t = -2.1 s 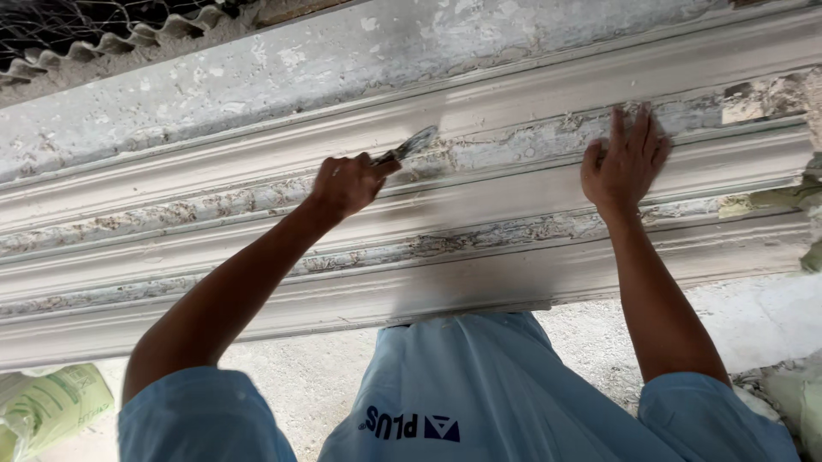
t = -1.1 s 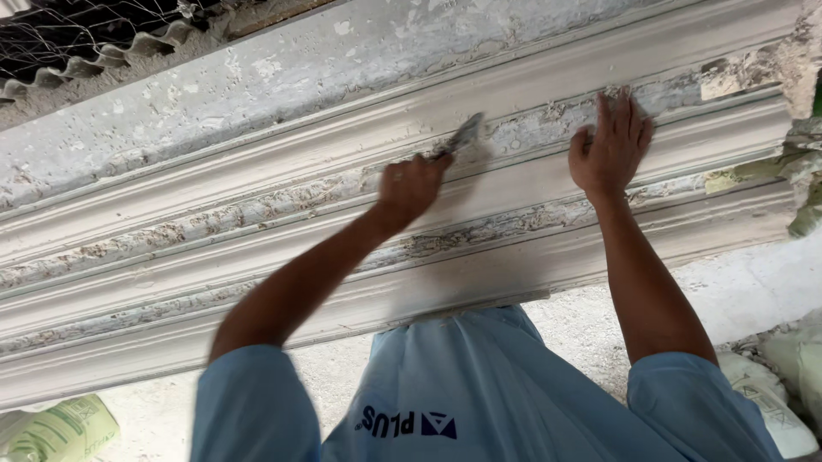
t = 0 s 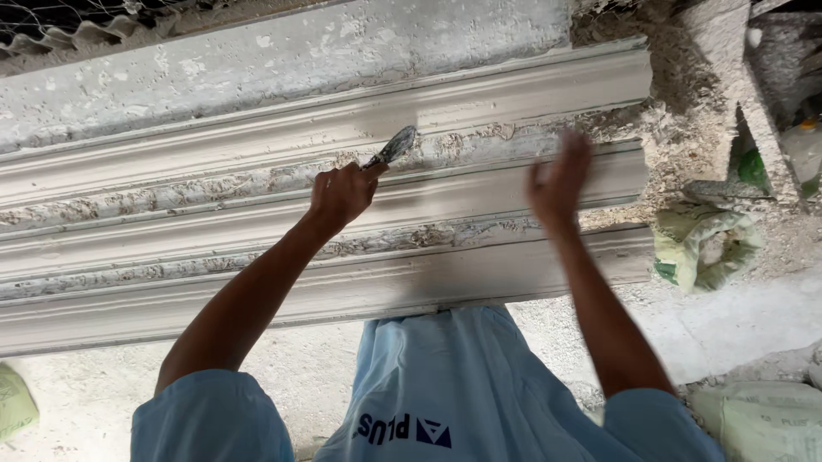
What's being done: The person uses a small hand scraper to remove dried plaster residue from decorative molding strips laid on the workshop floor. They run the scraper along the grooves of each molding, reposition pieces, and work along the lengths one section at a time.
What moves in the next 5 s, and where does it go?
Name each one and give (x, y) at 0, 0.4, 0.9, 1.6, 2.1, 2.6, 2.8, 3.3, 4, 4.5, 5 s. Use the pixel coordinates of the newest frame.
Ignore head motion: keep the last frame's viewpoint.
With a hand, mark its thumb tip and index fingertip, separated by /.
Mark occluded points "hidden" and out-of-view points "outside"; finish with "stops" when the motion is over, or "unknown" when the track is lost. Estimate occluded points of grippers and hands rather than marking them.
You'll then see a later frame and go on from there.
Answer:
small metal hand scraper: (384, 155) (434, 151) (476, 146) (514, 139) (560, 140) (614, 128) (659, 87) (517, 41) (428, 221) (302, 292) (133, 428)
left hand: (380, 174)/(390, 158) (425, 173)/(433, 154) (466, 169)/(475, 156) (511, 163)/(519, 145) (542, 167)/(552, 146) (603, 161)/(601, 149) (637, 115)/(660, 90) (493, 72)/(508, 55) (428, 240)/(415, 215) (314, 308)/(292, 290) (147, 436)/(131, 427)
right hand: (534, 149)/(568, 116) (610, 131)/(648, 97) (607, 144)/(637, 111) (608, 138)/(632, 113) (615, 143)/(629, 124) (629, 148)/(661, 113) (633, 145)/(670, 110) (631, 141)/(650, 111) (624, 126)/(640, 104) (402, 222)/(405, 221) (167, 347)/(174, 329)

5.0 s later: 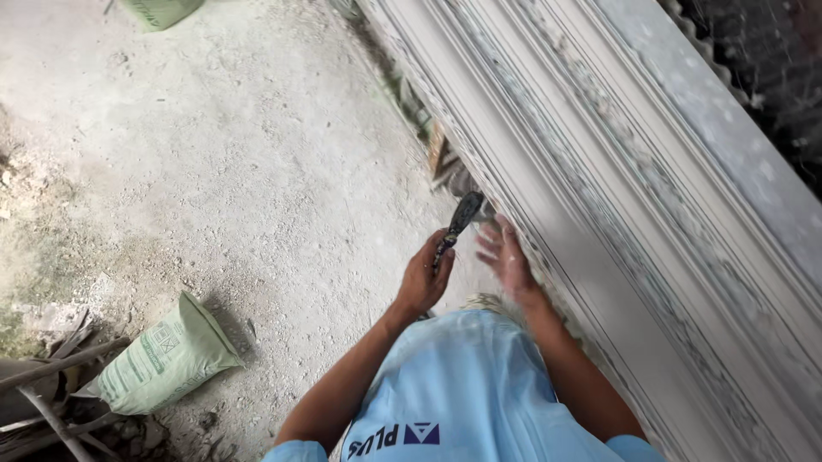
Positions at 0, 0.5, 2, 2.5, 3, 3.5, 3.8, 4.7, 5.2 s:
small metal hand scraper: (451, 235) (378, 117) outside outside outside outside outside (545, 9) (586, 29)
left hand: (450, 252)/(447, 231) (381, 134)/(371, 116) outside outside outside outside outside (538, 9)/(546, 20) (575, 36)/(591, 49)
right hand: (511, 227)/(497, 215) (401, 109)/(382, 117) outside outside outside (513, 32)/(534, 28) (508, 57)/(529, 53) (494, 33)/(519, 38) (598, 153)/(625, 151)

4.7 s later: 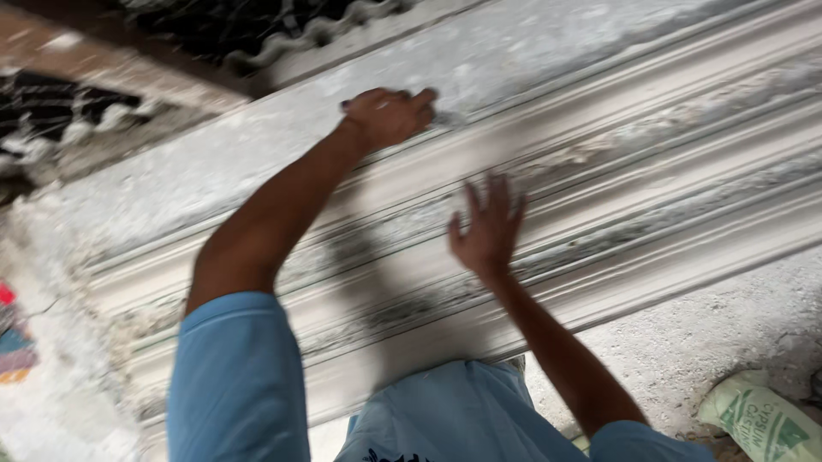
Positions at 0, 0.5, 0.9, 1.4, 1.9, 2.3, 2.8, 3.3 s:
small metal hand scraper: (405, 114) (479, 78) (672, 2) (617, 19) outside outside outside outside
left hand: (404, 126)/(418, 115) (488, 98)/(502, 75) (686, 11)/outside (629, 32)/(640, 13) outside (794, 15)/outside outside outside
right hand: (458, 211)/(472, 179) (681, 119)/(708, 88) (730, 86)/(754, 52) (702, 98)/(729, 57) outside outside outside outside

